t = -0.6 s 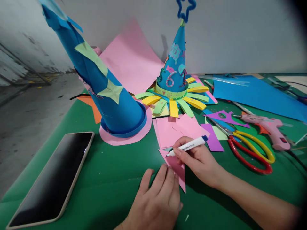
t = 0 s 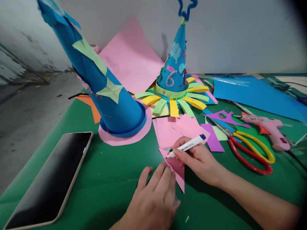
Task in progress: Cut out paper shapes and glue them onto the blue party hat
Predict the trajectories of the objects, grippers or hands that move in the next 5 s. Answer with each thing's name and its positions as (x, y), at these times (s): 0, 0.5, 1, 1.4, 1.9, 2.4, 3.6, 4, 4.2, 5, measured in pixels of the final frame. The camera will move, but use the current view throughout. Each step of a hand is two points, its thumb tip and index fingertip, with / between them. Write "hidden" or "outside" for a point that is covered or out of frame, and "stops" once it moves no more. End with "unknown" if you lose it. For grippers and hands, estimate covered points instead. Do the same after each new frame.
left hand: (181, 196)/(177, 176) (176, 190)/(174, 176) (175, 191)/(174, 174) unknown

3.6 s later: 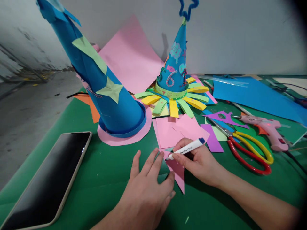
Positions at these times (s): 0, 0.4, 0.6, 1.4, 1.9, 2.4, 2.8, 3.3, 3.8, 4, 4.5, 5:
white marker with blue end: (187, 149) (187, 148) (187, 148) (187, 148) (188, 148) (189, 147) (190, 147) (191, 147) (193, 147) (194, 147) (196, 147) (197, 148)
right hand: (175, 156)/(174, 155) (175, 154)/(175, 154) (175, 153)/(175, 153) (175, 154)/(176, 154) (176, 153)/(177, 154) (176, 152)/(178, 152) (177, 152)/(178, 151) (179, 152)/(180, 151) (180, 151)/(181, 151) (181, 151)/(182, 152) (183, 150)/(184, 152) (184, 151)/(185, 153)

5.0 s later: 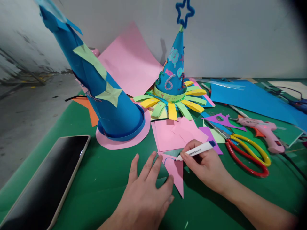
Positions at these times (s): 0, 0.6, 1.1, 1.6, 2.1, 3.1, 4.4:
white marker with blue end: (196, 151) (196, 152) (196, 154) (197, 156) (197, 157) (197, 162) (196, 167)
right hand: (183, 154)/(184, 156) (183, 156)/(185, 159) (183, 157)/(186, 161) (183, 159)/(186, 163) (183, 162)/(186, 166) (183, 168)/(186, 171) (182, 174)/(185, 177)

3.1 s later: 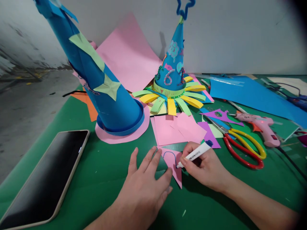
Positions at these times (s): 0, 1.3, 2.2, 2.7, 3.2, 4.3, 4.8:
white marker with blue end: (195, 155) (194, 160) (193, 161) (193, 161) (193, 162) (230, 134) (222, 153)
clear marker cap: hidden hidden hidden hidden hidden (160, 172) (165, 153)
right hand: (182, 160)/(184, 163) (180, 166)/(183, 169) (180, 169)/(182, 171) (180, 169)/(183, 171) (180, 170)/(182, 173) (232, 127)/(221, 132) (225, 155)/(216, 153)

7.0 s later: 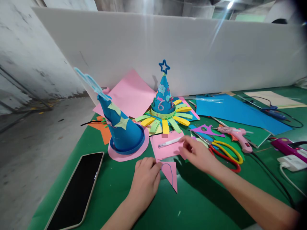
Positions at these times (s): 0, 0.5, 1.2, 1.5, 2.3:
folded pink paper triangle: (170, 172) (169, 174) (164, 164) (167, 164) (160, 156)
left hand: (157, 169)/(163, 166) (156, 168)/(162, 166) (165, 164)/(162, 172) (169, 165)/(165, 175) (164, 157)/(162, 164)
right hand: (180, 148)/(178, 143) (176, 163)/(176, 167) (175, 157)/(173, 151) (173, 156)/(177, 164) (227, 155)/(223, 148)

